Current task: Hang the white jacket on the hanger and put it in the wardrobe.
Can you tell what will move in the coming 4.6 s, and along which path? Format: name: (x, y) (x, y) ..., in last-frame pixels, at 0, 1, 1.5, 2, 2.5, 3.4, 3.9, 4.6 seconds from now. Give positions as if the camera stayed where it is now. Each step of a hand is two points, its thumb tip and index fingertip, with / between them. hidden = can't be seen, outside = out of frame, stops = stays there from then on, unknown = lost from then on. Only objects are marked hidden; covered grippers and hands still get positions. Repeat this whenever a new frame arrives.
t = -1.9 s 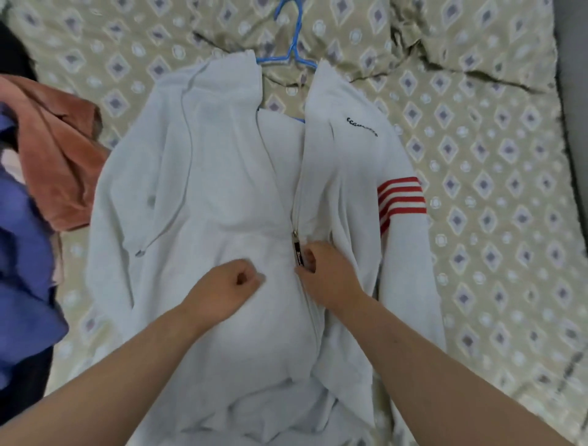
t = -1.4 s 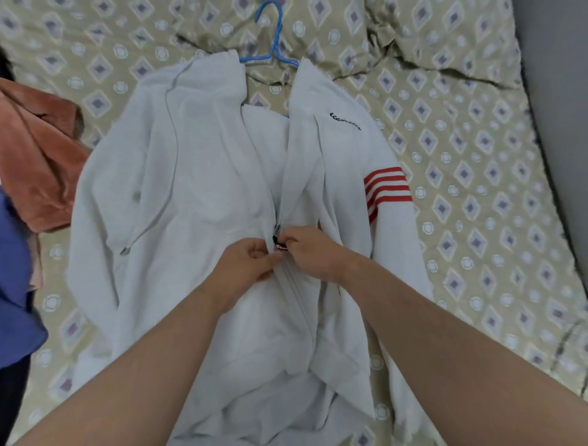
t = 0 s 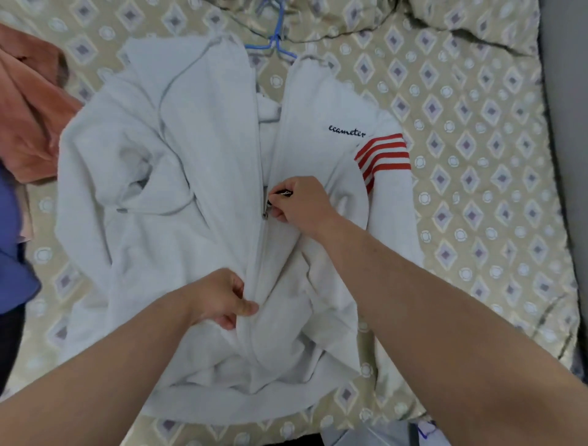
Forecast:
white zip jacket with red stripes: (248, 225) (256, 229) (263, 246) (260, 247) (258, 255) (263, 253) (265, 264) (160, 343)
blue clothes hanger: (275, 44) (275, 44) (275, 44) (275, 44) (275, 44) (260, 90) (266, 75) hidden
left hand: (257, 312)/(243, 315) (262, 261)/(244, 266) (266, 219)/(250, 223) (264, 221)/(252, 227) (263, 265)/(252, 267) (229, 136)/(196, 109) (224, 156)/(217, 138) unknown
right hand: (272, 199)/(270, 201) (277, 184)/(277, 186) (278, 179)/(277, 180) (274, 180)/(271, 182) (276, 180)/(275, 183) (309, 131)/(321, 119) (282, 155)/(298, 157) unknown

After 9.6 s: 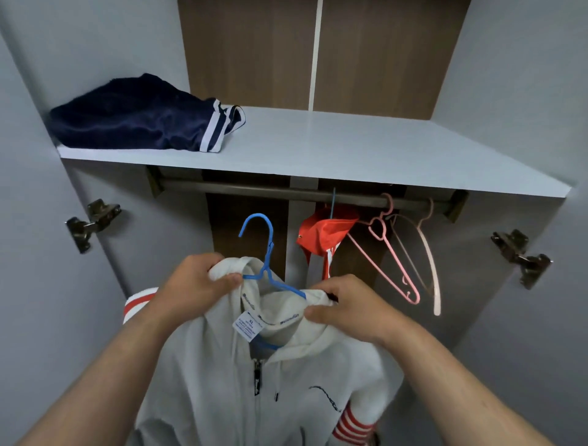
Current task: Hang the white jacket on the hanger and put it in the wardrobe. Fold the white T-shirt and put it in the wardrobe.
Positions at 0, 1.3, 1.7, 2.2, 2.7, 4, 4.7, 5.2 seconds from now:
white zip jacket with red stripes: (262, 377) (285, 297) (289, 287) (281, 301) (282, 309) hidden hidden hidden
blue clothes hanger: (266, 269) (296, 213) (295, 212) (286, 221) (295, 221) hidden hidden hidden
left hand: (239, 275)/(231, 279) (274, 190)/(265, 192) (275, 189)/(266, 193) (273, 191)/(264, 194) (327, 283)/(338, 251) unknown
right hand: (304, 309)/(299, 304) (312, 236)/(313, 244) (308, 231)/(311, 239) (296, 255)/(305, 257) (380, 328)/(394, 302) unknown

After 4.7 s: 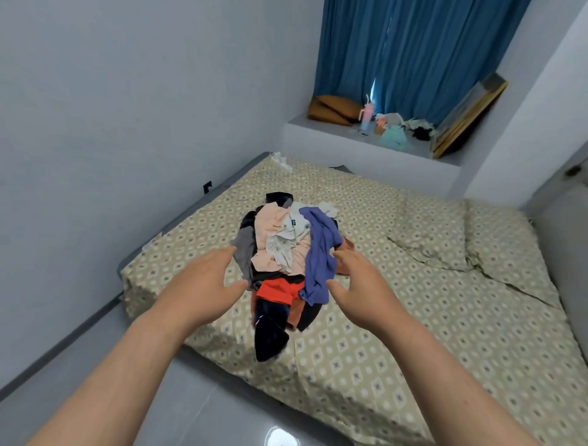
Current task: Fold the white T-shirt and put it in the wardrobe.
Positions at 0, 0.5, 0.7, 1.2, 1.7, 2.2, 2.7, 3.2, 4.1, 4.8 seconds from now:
white printed T-shirt: (289, 235) (289, 235) (289, 235) (289, 235) (292, 231) (295, 226) (311, 211) (384, 205) (457, 189) (428, 200)
left hand: (247, 277)/(233, 240) (280, 225)/(274, 216) (281, 213)/(274, 208) (271, 219)/(268, 216) (282, 232)/(282, 232) (274, 213)/(275, 212) (281, 179)/(282, 177) (353, 118)/(355, 117) (444, 235)/(440, 229) (446, 118)/(451, 119)
right hand: (327, 280)/(332, 252) (343, 228)/(345, 211) (333, 217)/(334, 205) (304, 221)/(311, 220) (291, 228)/(294, 230) (316, 213)/(312, 213) (347, 187)/(345, 184) (429, 139)/(430, 142) (505, 79)/(498, 85) (446, 213)/(441, 213)

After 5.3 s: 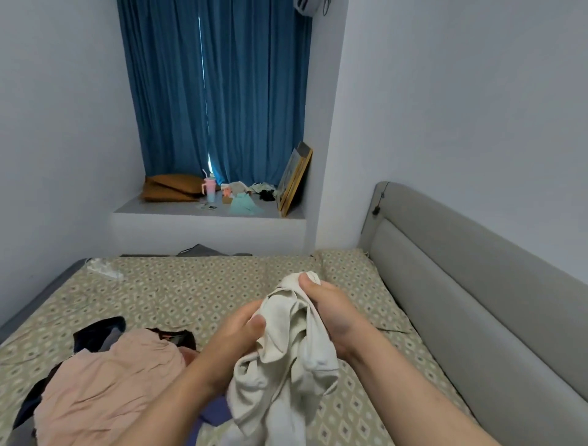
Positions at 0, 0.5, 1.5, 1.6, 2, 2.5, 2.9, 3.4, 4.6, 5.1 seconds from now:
white printed T-shirt: (285, 363) (297, 345) (287, 341) (292, 345) (271, 362) (273, 351) (291, 355) (296, 352) outside outside
left hand: (274, 307)/(292, 310) (220, 245)/(237, 249) (262, 273)/(284, 290) (268, 285)/(282, 284) (282, 261)/(302, 262) (267, 293)/(275, 278) (269, 290)/(267, 283) (230, 296)/(234, 291) (102, 294)/(91, 269) (75, 342)/(98, 325)
right hand: (298, 276)/(286, 285) (321, 283)/(313, 308) (306, 241)/(292, 237) (313, 246)/(297, 245) (327, 291)/(323, 253) (313, 244)/(314, 255) (311, 238)/(307, 248) (364, 200)/(354, 206) (373, 293)/(346, 264) (387, 312)/(395, 326)

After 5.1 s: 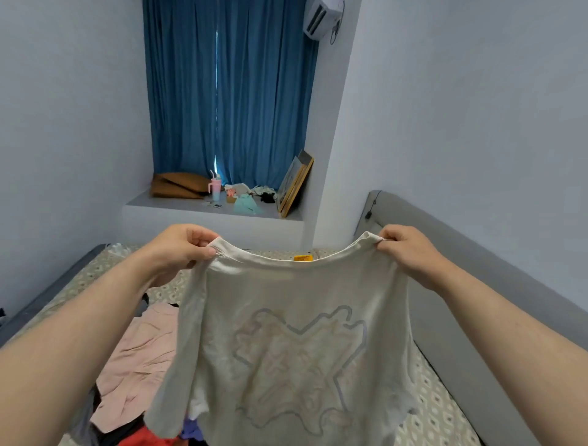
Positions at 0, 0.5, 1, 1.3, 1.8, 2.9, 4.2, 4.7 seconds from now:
white printed T-shirt: (294, 359) (324, 342) (351, 361) (381, 368) (411, 391) (408, 426) (316, 390) (309, 373)
left hand: (212, 256)/(222, 249) (235, 256)/(247, 262) (274, 230)/(262, 244) (300, 234)/(299, 243) (308, 269)/(304, 286) (323, 339)/(322, 347) (278, 350)/(278, 351) (275, 324)/(273, 327)
right hand: (381, 245)/(384, 251) (400, 220)/(396, 229) (436, 255)/(458, 271) (467, 262)/(473, 271) (478, 290)/(489, 304) (448, 346)/(468, 359) (339, 347)/(344, 354) (333, 327)/(337, 331)

